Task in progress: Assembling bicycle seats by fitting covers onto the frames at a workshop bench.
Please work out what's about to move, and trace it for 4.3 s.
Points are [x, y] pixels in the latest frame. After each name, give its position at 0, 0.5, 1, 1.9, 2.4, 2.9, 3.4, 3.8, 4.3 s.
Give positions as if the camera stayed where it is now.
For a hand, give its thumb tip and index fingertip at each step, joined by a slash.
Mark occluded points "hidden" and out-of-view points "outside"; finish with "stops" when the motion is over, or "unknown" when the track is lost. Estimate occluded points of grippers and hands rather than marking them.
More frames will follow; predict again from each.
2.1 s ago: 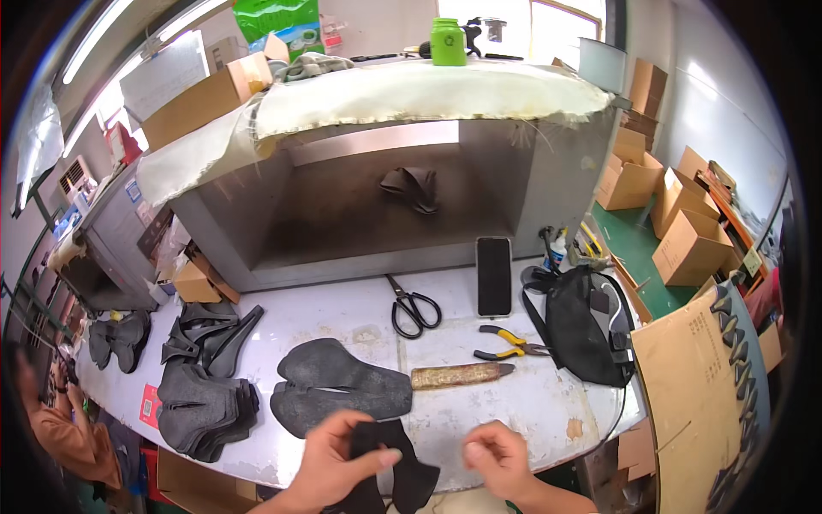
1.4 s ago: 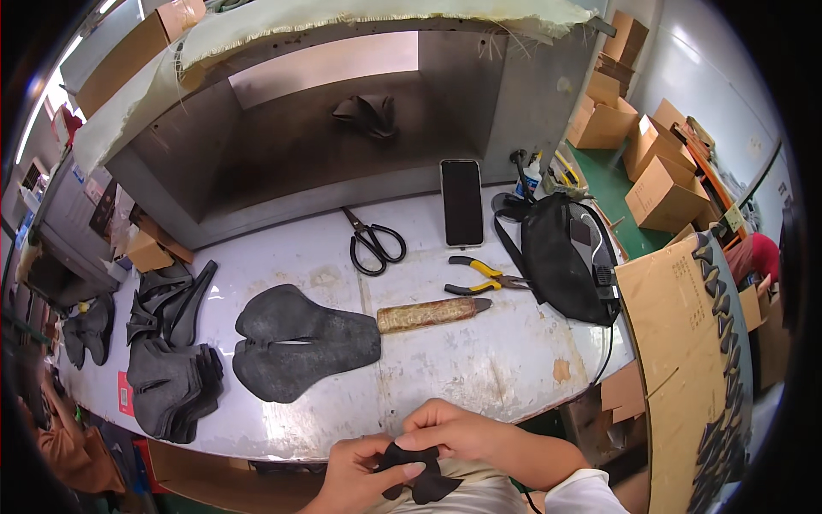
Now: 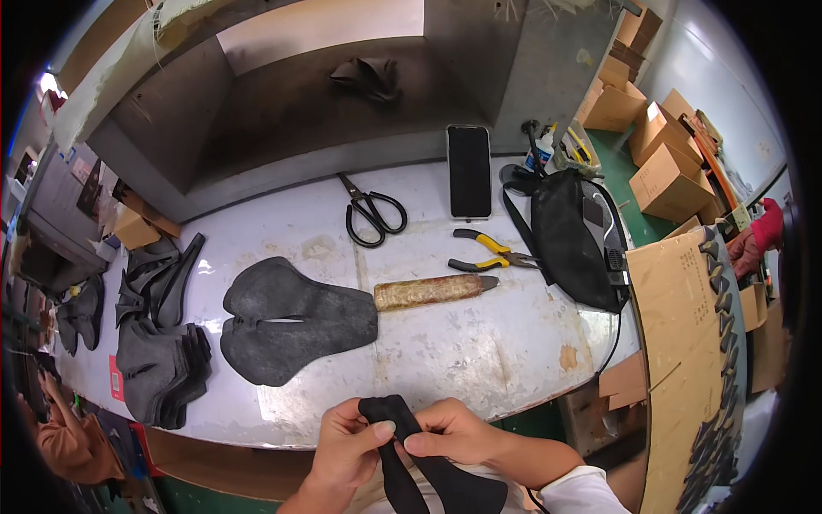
black split saddle cover with padding: [421, 463] [394, 459] [387, 457] [403, 473] [408, 461] [358, 427] [375, 423] [375, 403] [352, 436]
left hand: [386, 427]/[388, 410] [362, 418]/[360, 404] [333, 417]/[335, 403] [388, 424]/[392, 434] [395, 428]/[398, 441] [362, 419]/[355, 426] [374, 420]/[369, 410] [427, 464]/[431, 454] [422, 454]/[400, 411]
right hand: [403, 437]/[419, 453] [414, 481]/[434, 474] [429, 479]/[453, 471] [417, 451]/[402, 442] [423, 413]/[408, 413] [400, 452]/[379, 410] [413, 440]/[384, 405] [413, 421]/[391, 384] [417, 421]/[413, 361]

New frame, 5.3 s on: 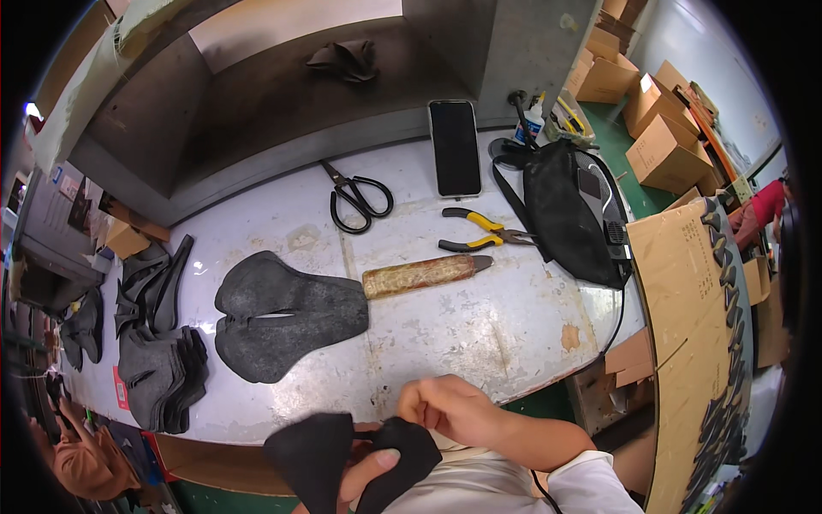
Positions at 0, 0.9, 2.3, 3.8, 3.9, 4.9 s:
black split saddle cover with padding: [353, 465] [369, 449] [432, 397] [408, 457] [408, 460] [413, 419]
left hand: [390, 444]/[385, 424] [372, 419]/[380, 416] [404, 410]/[389, 411] [381, 430]/[387, 444] [383, 430]/[390, 445] [371, 404]/[397, 413]
right hand: [411, 400]/[410, 431] [406, 416]/[420, 426] [405, 444]/[404, 389] [413, 450]/[395, 386] [412, 450]/[394, 387] [415, 412]/[420, 334]

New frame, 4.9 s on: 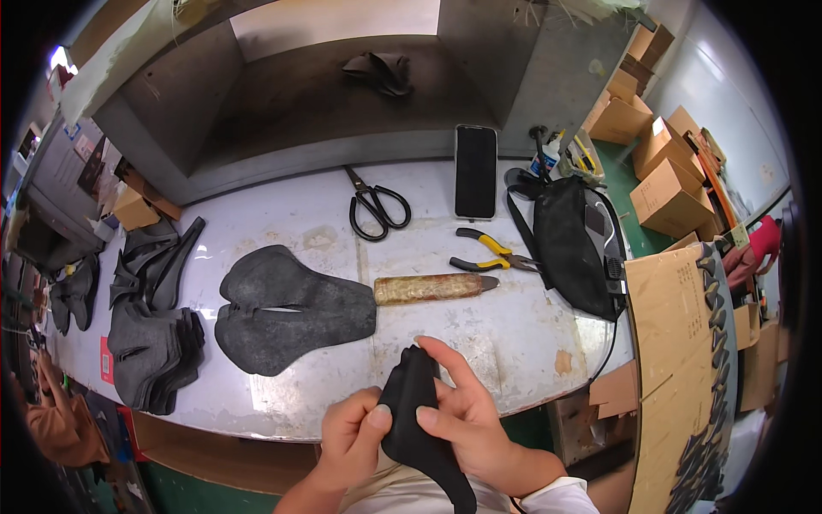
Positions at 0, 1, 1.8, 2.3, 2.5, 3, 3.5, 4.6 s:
black split saddle cover with padding: [417, 421] [401, 417] hidden hidden hidden hidden hidden hidden
black V-shaped saddle pad: hidden hidden hidden [688, 446] [688, 446] [707, 407] [414, 383] [382, 400]
left hand: [379, 403]/[400, 416] [429, 459]/[428, 449] [292, 464]/[294, 460] [368, 442]/[360, 434] [384, 437]/[375, 433] [398, 443]/[390, 440] [367, 381]/[377, 333] [375, 402]/[374, 354]
right hand: [423, 414]/[432, 341] [409, 412]/[413, 338] [647, 374]/[650, 356] [685, 476]/[679, 476] [688, 477]/[679, 485] [681, 437]/[677, 446] [462, 458]/[469, 455] [430, 456]/[433, 431]

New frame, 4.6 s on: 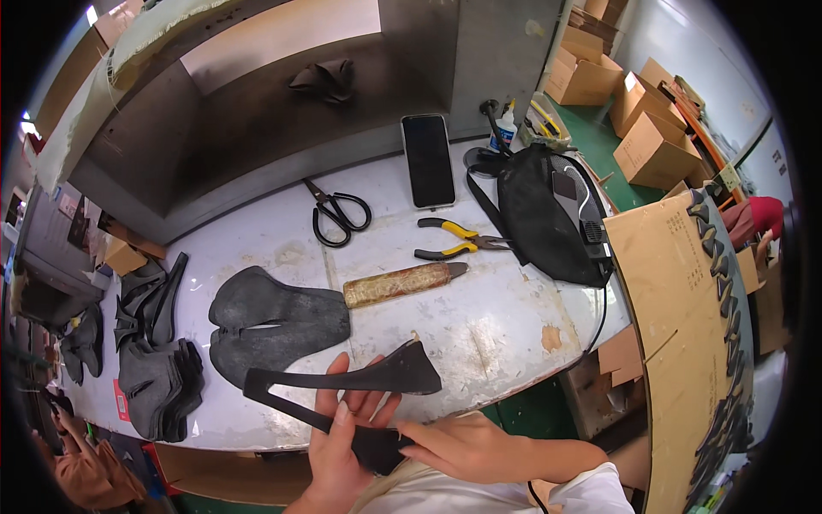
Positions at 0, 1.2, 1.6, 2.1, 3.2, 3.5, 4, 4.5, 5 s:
black V-shaped saddle pad: [360, 401] [388, 434] [333, 413] [362, 398] [336, 401] stops
flat dark saddle cover with slit: [274, 325] [274, 325] [274, 325] [274, 325] [267, 320] [175, 340] [254, 472] [399, 479] [368, 435]
left hand: [341, 405]/[341, 358] [353, 405]/[386, 392] [358, 432]/[315, 373] [378, 426]/[342, 376] [301, 326]/[298, 327] [131, 358]/[137, 341] [286, 513]/[272, 497] [355, 488]/[372, 452] [338, 460]/[318, 429]
right hand: [414, 452]/[411, 427] [460, 435]/[466, 424] [544, 418]/[541, 411] [564, 401]/[567, 395] [349, 368]/[344, 346] [349, 366]/[343, 341] [371, 447]/[389, 442] [501, 502]/[511, 478] [460, 418]/[482, 422]

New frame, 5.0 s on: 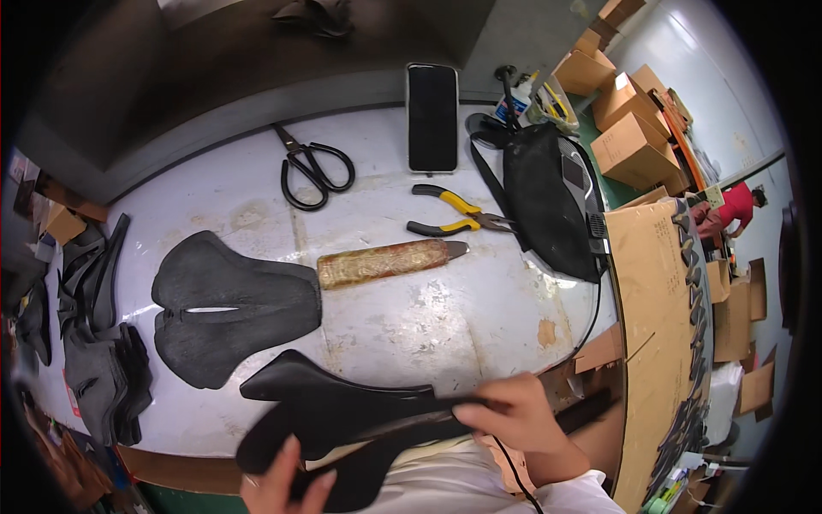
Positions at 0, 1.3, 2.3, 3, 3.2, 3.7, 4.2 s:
black V-shaped saddle pad: [327, 389] [327, 389] [472, 423] [522, 406] [498, 390] [513, 385] [531, 406]
flat dark saddle cover with slit: [353, 443] [327, 421] [354, 474] outside outside [501, 499] [502, 486]
left hand: [321, 475]/[296, 444] [254, 454]/[223, 416] [361, 491]/[360, 484] [376, 463]/[387, 454] [374, 463]/[385, 454] [382, 466]/[386, 455] [399, 476]/[399, 468]
right hand: [462, 423]/[484, 427] [437, 415]/[431, 410] [482, 456]/[511, 412] [460, 466]/[468, 454] [464, 468]/[466, 461] [430, 477]/[414, 460] [432, 469]/[428, 460]

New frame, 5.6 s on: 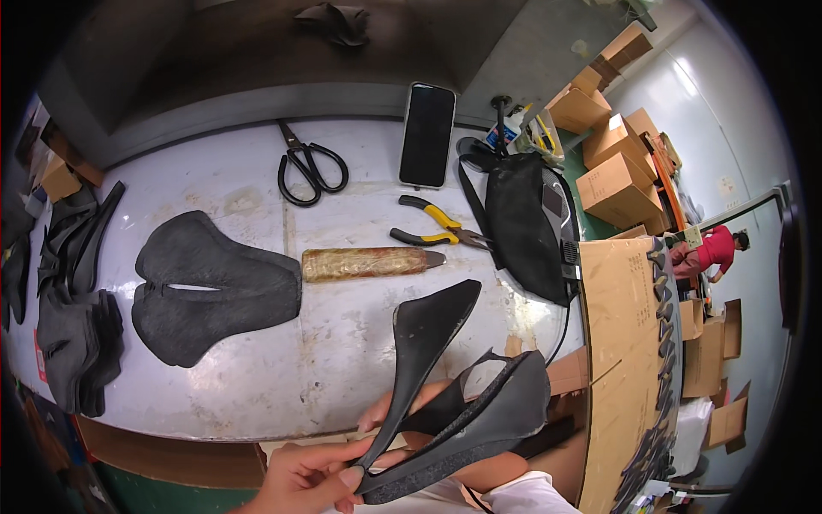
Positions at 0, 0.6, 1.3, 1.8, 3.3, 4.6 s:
black V-shaped saddle pad: [447, 392] [429, 409] [423, 410] [420, 413] [394, 472] [366, 402]
flat dark saddle cover with slit: [450, 437] [442, 422] [440, 415] [437, 421] [400, 497] [353, 406]
left hand: [354, 473]/[367, 444] [347, 438]/[320, 371] [368, 421]/[327, 362] [369, 438]/[310, 372] [376, 479]/[394, 430] [346, 434]/[260, 346]
right hand: [401, 440]/[375, 435] [386, 451]/[365, 447] [453, 457]/[431, 457] [351, 426]/[336, 425] [397, 462]/[405, 452] [427, 418]/[414, 412]

